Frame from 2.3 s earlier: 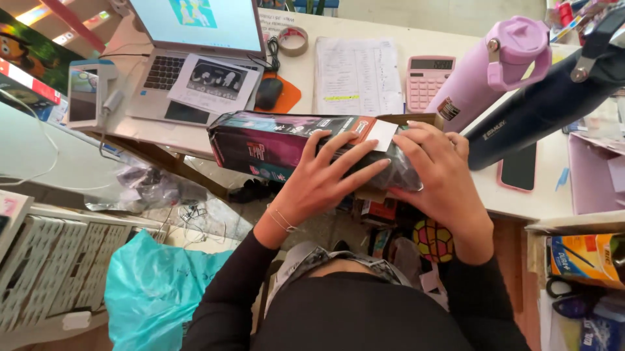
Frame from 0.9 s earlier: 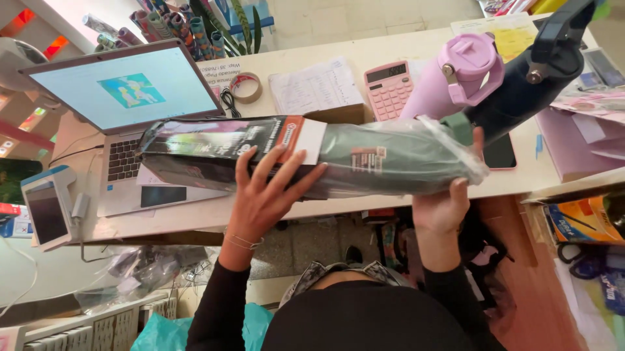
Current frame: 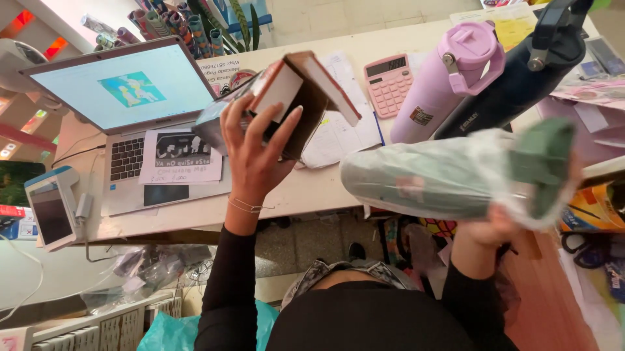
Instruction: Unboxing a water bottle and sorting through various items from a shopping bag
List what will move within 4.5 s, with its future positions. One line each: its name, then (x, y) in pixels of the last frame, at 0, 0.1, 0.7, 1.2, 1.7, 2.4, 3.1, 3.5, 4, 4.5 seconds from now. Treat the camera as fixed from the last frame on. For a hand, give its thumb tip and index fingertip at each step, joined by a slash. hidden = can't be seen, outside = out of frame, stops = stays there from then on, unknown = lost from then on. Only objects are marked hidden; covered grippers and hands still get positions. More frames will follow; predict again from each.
black and red sports bottle box: (269, 109) (280, 103) (266, 140) (260, 124) (265, 105) (239, 108) (210, 117) (220, 157) (214, 159) (222, 158)
green water bottle: (454, 178) (441, 162) (374, 128) (371, 134) (380, 133) (382, 133) (379, 133) (376, 131) (373, 129) (382, 125)
clear plastic wrapping bag: (454, 180) (431, 169) (368, 153) (362, 158) (373, 155) (375, 154) (371, 155) (369, 155) (358, 157) hidden
left hand: (291, 129)/(294, 112) (294, 121)/(289, 100) (285, 146)/(234, 111) (304, 150)/(217, 140) (309, 130)/(235, 121) (299, 149)/(236, 149) (263, 145)/(195, 162) (258, 163)/(214, 184) (285, 154)/(284, 141) (406, 153)/(339, 98)
right hand: (521, 206)/(555, 152) (445, 193)/(517, 125) (345, 140)/(414, 106) (367, 145)/(447, 102) (351, 153)/(419, 125) (352, 157)/(413, 128) (352, 151)/(422, 114) (350, 145)/(418, 117) (354, 137)/(416, 93) (353, 169)/(390, 137)

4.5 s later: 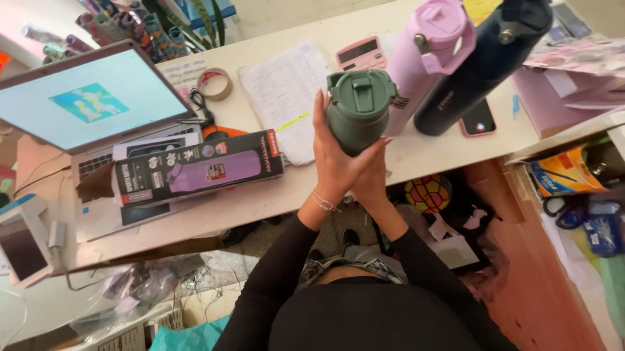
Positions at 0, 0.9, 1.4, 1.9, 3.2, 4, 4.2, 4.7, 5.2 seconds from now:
green water bottle: (358, 115) (355, 124) (423, 116) (410, 121) (358, 136) (359, 135) (359, 136) (361, 137) (363, 141)
clear plastic wrapping bag: hidden hidden hidden (320, 112) (301, 110) stops
left hand: (385, 143)/(311, 93) (365, 171)/(326, 140) (337, 161)/(344, 152) (312, 114)/(283, 90) (348, 110)/(339, 68) (324, 120)/(336, 92) (324, 123)/(338, 99) (319, 125)/(335, 102) (321, 124)/(340, 101)
right hand: (336, 162)/(369, 126) (338, 164)/(370, 121) (373, 163)/(416, 126) (368, 161)/(417, 120) (372, 121)/(400, 59) (364, 83)/(394, 50) (363, 82)/(380, 64) (376, 129)/(362, 100) (381, 134)/(370, 118)

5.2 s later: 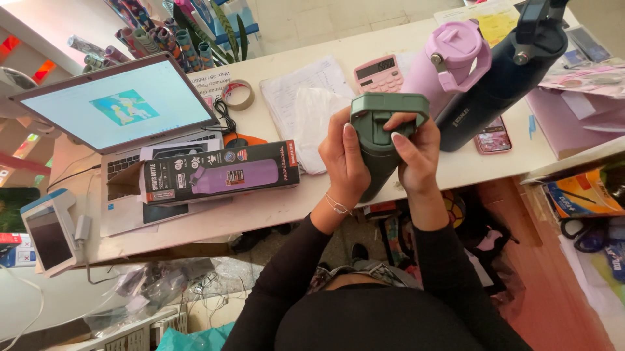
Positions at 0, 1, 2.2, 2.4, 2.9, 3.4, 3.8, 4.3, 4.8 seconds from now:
green water bottle: (381, 146) (385, 146) (373, 143) (392, 139) (473, 129) (481, 115) (459, 132) stops
clear plastic wrapping bag: (315, 117) (315, 117) (315, 117) (315, 117) (315, 117) (315, 117) (315, 117) (330, 123) (339, 140)
left hand: (342, 128)/(361, 108) (400, 171)/(359, 121) (355, 162)/(344, 124) (392, 189)/(367, 122) (459, 171)/(441, 116) (458, 159)/(443, 112) (392, 155)/(387, 126) (270, 180)/(265, 166) (239, 199)/(215, 189)
right hand: (398, 141)/(388, 126) (361, 153)/(409, 114) (342, 184)/(385, 147) (365, 179)/(402, 148) (431, 160)/(488, 133) (433, 154)/(498, 131) (394, 163)/(425, 151) (326, 140)/(329, 138) (335, 147)/(330, 137)

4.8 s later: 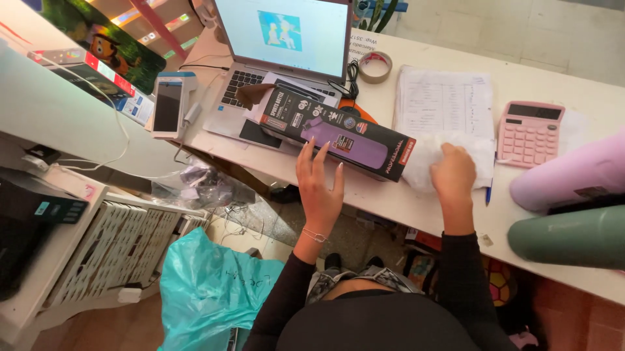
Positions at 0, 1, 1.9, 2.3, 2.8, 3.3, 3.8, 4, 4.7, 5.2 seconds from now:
black and red sports bottle box: (335, 133) (343, 123) (423, 108) (442, 140) (443, 158) (453, 141) (459, 149) (441, 156) (473, 152) (456, 162)
clear plastic wrapping bag: (444, 161) (394, 186) (430, 203) (445, 205) (485, 198) (512, 164) (577, 133) (509, 130) (469, 145) (473, 161)
left hand: (340, 166)/(328, 146) (370, 174)/(335, 153) (413, 196)/(397, 142) (438, 181)/(407, 109) (463, 167)/(461, 141) (462, 190)/(446, 189) (452, 185)/(490, 192) (453, 190)/(476, 196) (444, 206)/(465, 182) (448, 199)/(441, 158)
right hand: (439, 166)/(441, 154) (388, 198)/(394, 156) (417, 209)/(456, 151) (448, 207)/(501, 156) (537, 207)/(537, 194) (588, 180)/(595, 166) outside (596, 128)/(562, 99) (427, 203)/(469, 194) (443, 202)/(494, 166)

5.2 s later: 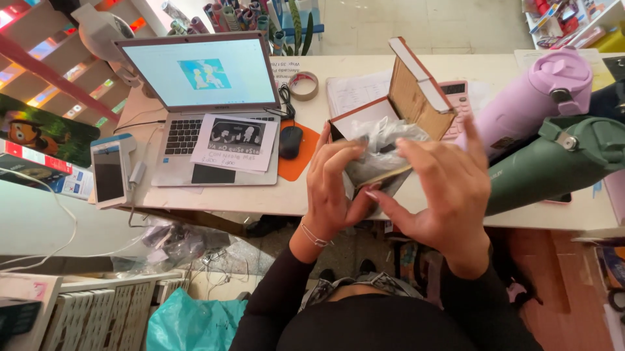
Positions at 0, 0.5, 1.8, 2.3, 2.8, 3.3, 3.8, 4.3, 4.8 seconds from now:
black and red sports bottle box: (383, 151) (386, 153) (379, 156) (385, 161) (383, 152) (388, 158) (388, 154) (389, 146) (395, 143)
clear plastic wrapping bag: (384, 146) (399, 161) hidden hidden hidden hidden hidden hidden hidden
left hand: (374, 185)/(358, 151) (397, 184)/(359, 188) (376, 188)/(364, 186) (366, 175)/(368, 186) (363, 164)/(330, 121) (381, 185)/(363, 126) (385, 180)/(353, 125) (370, 170)/(368, 127) (378, 177)/(377, 146)
right hand: (370, 188)/(399, 145) (429, 170)/(441, 161) (404, 192)/(454, 175) (399, 167)/(434, 82) (385, 170)/(379, 127) (369, 185)/(363, 154) (367, 173)/(358, 127) (366, 157)/(375, 126) (384, 169)/(378, 134)

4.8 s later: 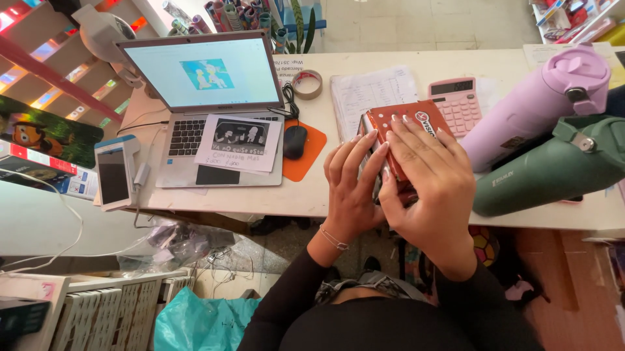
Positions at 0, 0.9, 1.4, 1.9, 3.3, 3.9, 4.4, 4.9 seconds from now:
black and red sports bottle box: (402, 144) (393, 159) (397, 157) (337, 188) (292, 244) (263, 210) (264, 198) (264, 185)
left hand: (385, 179)/(384, 147) (384, 170)/(381, 147) (386, 183)/(377, 148) (356, 247)/(275, 200) (294, 267)/(291, 253) (272, 229)/(253, 225) (274, 217)/(257, 215) (272, 207)/(258, 202)
right hand: (392, 172)/(385, 136) (390, 205)/(407, 161) (388, 190)/(406, 162) (338, 246)/(397, 183) (307, 261)/(311, 236) (277, 227)/(284, 206) (276, 220)/(282, 206) (276, 208)/(277, 208)

